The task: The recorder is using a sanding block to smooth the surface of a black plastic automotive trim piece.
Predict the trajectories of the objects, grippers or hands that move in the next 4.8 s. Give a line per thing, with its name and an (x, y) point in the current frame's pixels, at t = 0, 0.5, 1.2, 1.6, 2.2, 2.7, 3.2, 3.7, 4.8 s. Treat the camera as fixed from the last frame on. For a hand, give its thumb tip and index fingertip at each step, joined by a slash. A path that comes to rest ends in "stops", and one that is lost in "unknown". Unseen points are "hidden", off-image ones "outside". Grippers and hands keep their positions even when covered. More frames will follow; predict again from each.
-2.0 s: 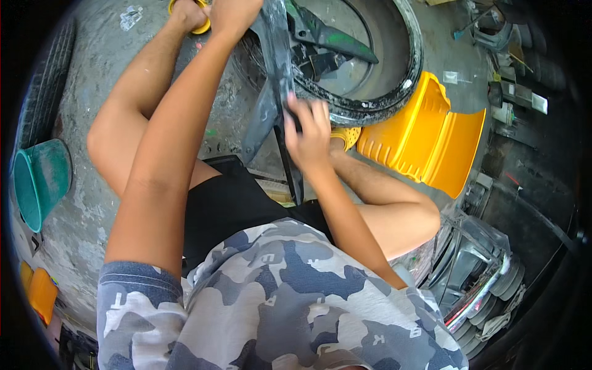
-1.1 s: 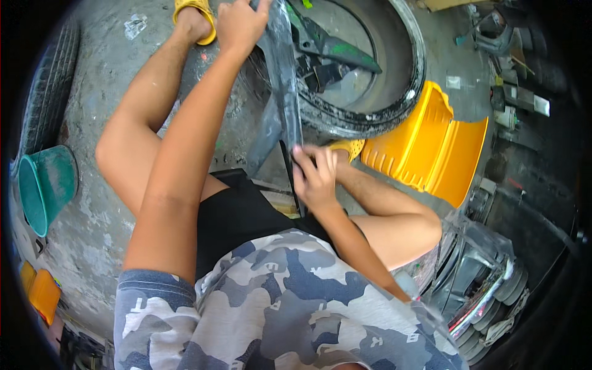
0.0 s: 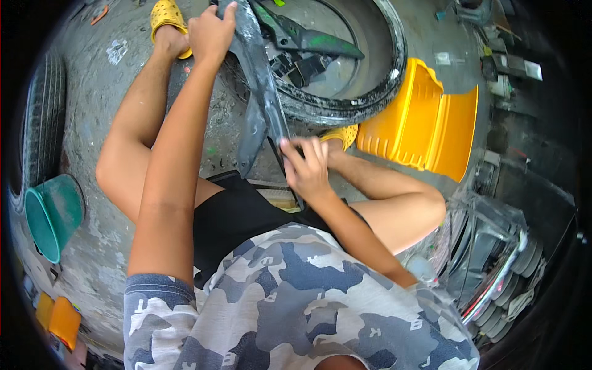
wooden sanding block: (298, 154) (285, 117) (293, 130) (290, 111) (294, 157) (293, 142) (286, 131) (296, 156) (439, 111)
left hand: (231, 3)/(213, 13) (233, 4)/(217, 13) (236, 2)/(214, 4) (235, 4)/(216, 11) (238, 6)/(220, 16) (241, 1)/(224, 11) (238, 1)/(219, 11) (244, 5)/(226, 9) (265, 81)/(247, 45)
right hand: (289, 158)/(281, 141) (283, 130)/(276, 112) (288, 135)/(277, 120) (286, 126)/(275, 108) (288, 160)/(276, 146) (288, 146)/(276, 129) (283, 130)/(278, 110) (294, 153)/(290, 136) (441, 93)/(450, 89)

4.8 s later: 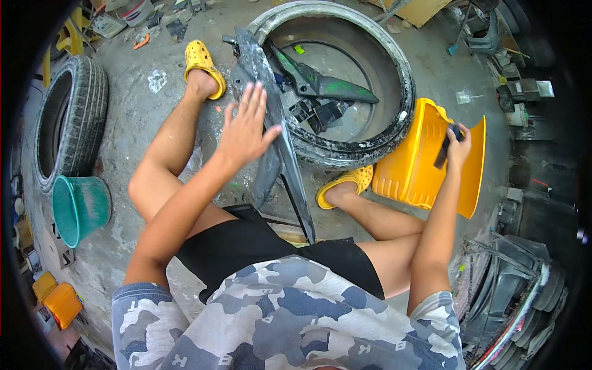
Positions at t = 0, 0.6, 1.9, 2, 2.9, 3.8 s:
black plastic trim piece: (275, 125) (268, 127) (312, 71) (313, 75) (301, 81) (293, 66)
wooden sanding block: (448, 147) (406, 177) (408, 105) (361, 77) (400, 180) (337, 97)
black sandpaper sheet: (454, 134) hidden (404, 99) hidden hidden (340, 94)
left hand: (278, 125)/(263, 93) (279, 161)/(270, 163) (305, 66)/(305, 39) (305, 66)/(304, 42) (336, 167)/(346, 134) (303, 108)/(306, 74)
right hand: (448, 129)/(458, 123) (401, 163)/(401, 162) (404, 90)/(396, 89) (351, 71)/(352, 75) (398, 171)/(393, 171) (332, 108)/(337, 92)

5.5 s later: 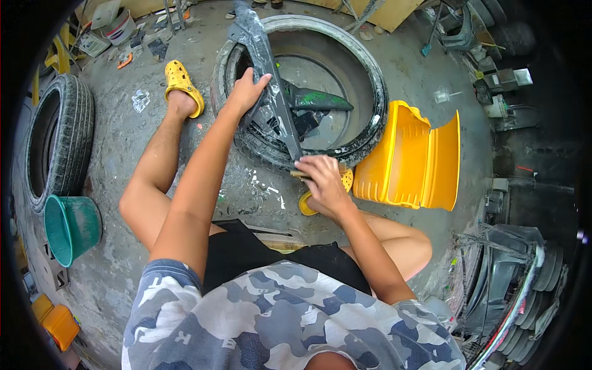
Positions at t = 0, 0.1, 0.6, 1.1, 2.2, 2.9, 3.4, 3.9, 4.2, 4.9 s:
black plastic trim piece: (272, 85) (278, 83) (282, 84) (288, 88) (288, 94) (282, 87) (287, 92) (282, 87) (281, 89) (272, 84)
wooden sanding block: (302, 173) (304, 164) (310, 165) (310, 153) (301, 107) (299, 115) (303, 115) (313, 95) (324, 122) (307, 133)
black sandpaper sheet: hidden hidden hidden hidden hidden hidden hidden (309, 83) (325, 108) (307, 114)
left hand: (271, 75)/(255, 73) (275, 72)/(260, 72) (281, 75)/(271, 75) (287, 73)/(276, 72) (284, 70)/(280, 73) (272, 70)/(274, 77) (278, 69)/(279, 77) (270, 69)/(261, 67) (272, 88)/(272, 77) (259, 90)/(244, 92)
right hand: (307, 177)/(300, 164) (308, 171)/(300, 158) (316, 170)/(306, 155) (313, 155)/(305, 142) (300, 111)/(295, 97) (299, 122)/(295, 108) (299, 119)/(300, 105) (304, 77)/(308, 67) (334, 94)/(323, 88) (307, 107)/(307, 100)

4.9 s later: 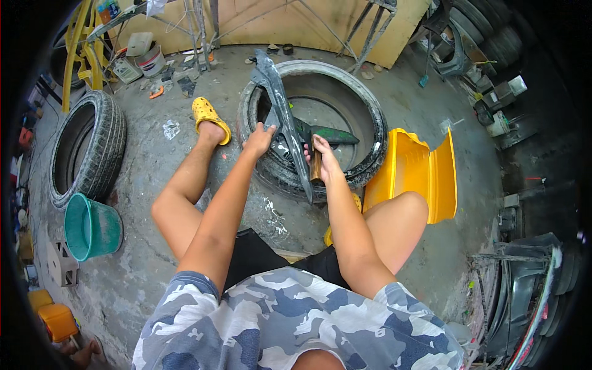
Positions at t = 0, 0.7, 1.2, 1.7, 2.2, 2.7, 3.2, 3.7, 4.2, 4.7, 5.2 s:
black plastic trim piece: (284, 120) (273, 134) (263, 149) (265, 145) (283, 145) (277, 130) (284, 143) (271, 120) (271, 120) (271, 120) (286, 138)
wooden sanding block: (315, 162) (315, 161) (316, 162) (318, 162) (315, 151) (309, 152) (324, 148) (298, 130) (300, 143) (313, 145) (309, 144)
black sandpaper sheet: (314, 145) (316, 146) (315, 149) (317, 149) (310, 136) (304, 133) (289, 128) (288, 127) (291, 131) (312, 140) (306, 142)
left hand: (274, 125)/(261, 128) (261, 149)/(257, 153) (260, 161)/(249, 162) (264, 155)/(243, 146) (288, 140)/(291, 116) (304, 145)/(297, 130) (281, 123)/(280, 131) (287, 126)/(287, 135) (299, 132)/(292, 120) (295, 127)/(288, 124) (282, 139)/(283, 142)
right hand: (314, 139)/(314, 133) (316, 146)/(319, 140) (317, 145)/(310, 144) (319, 145)/(307, 148) (320, 130)/(306, 130) (304, 139)/(299, 123) (315, 137)/(317, 122) (297, 129)/(303, 118) (300, 128)/(304, 119) (308, 134)/(315, 124) (302, 147)/(307, 135)

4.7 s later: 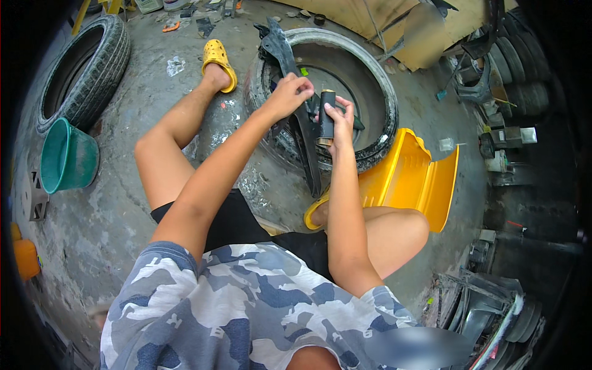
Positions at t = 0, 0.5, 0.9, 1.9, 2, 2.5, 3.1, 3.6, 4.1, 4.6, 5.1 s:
black plastic trim piece: (298, 113) (300, 103) (294, 94) (295, 105) (296, 107) (296, 105) (295, 105) (294, 108) (296, 111) (293, 106) (295, 102)
wooden sanding block: (327, 118) (322, 116) (308, 103) (308, 129) (317, 162) (314, 153) (308, 105) (313, 133) (321, 168) (317, 157) (319, 151)
left hand: (315, 94)/(307, 89) (296, 102)/(295, 106) (295, 107)/(294, 110) (293, 111)/(292, 113) (292, 112)/(292, 113) (292, 110)/(291, 112) (296, 108)/(296, 110) (292, 110)/(292, 112) (291, 114)/(287, 113) (292, 115)/(290, 115) (295, 112)/(293, 114)
right hand: (325, 106)/(335, 98) (314, 117)/(323, 106) (304, 111)/(306, 94) (308, 135)/(309, 117) (312, 154)/(313, 136) (310, 151)/(314, 133) (303, 106)/(308, 93) (310, 132)/(313, 115) (319, 166)/(322, 148) (313, 156)/(312, 134) (315, 148)/(313, 128)

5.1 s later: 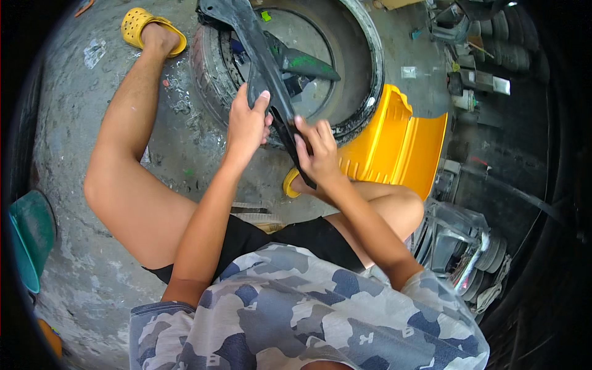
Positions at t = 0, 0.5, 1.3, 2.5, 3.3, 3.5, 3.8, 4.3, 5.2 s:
black plastic trim piece: (268, 79) (265, 76) (256, 76) (261, 51) (259, 54) (264, 55) (262, 57) (261, 55) (268, 64)
wooden sanding block: (306, 141) (304, 140) (289, 109) (308, 97) (288, 140) (286, 78) (287, 114) (286, 81) (291, 69)
left hand: (269, 93)/(264, 92) (260, 89)/(258, 92) (253, 87)/(248, 88) (257, 41)/(245, 56) (262, 35)/(244, 39) (269, 37)/(258, 44) (267, 34)/(262, 38) (267, 35)/(264, 39) (272, 36)/(269, 30)
right hand: (299, 134)/(297, 113) (295, 143)/(292, 124) (271, 122)/(270, 103) (298, 99)/(312, 83) (281, 141)/(286, 125) (280, 85)/(286, 68) (279, 114)/(284, 96) (279, 85)/(283, 66) (285, 74)/(288, 61)

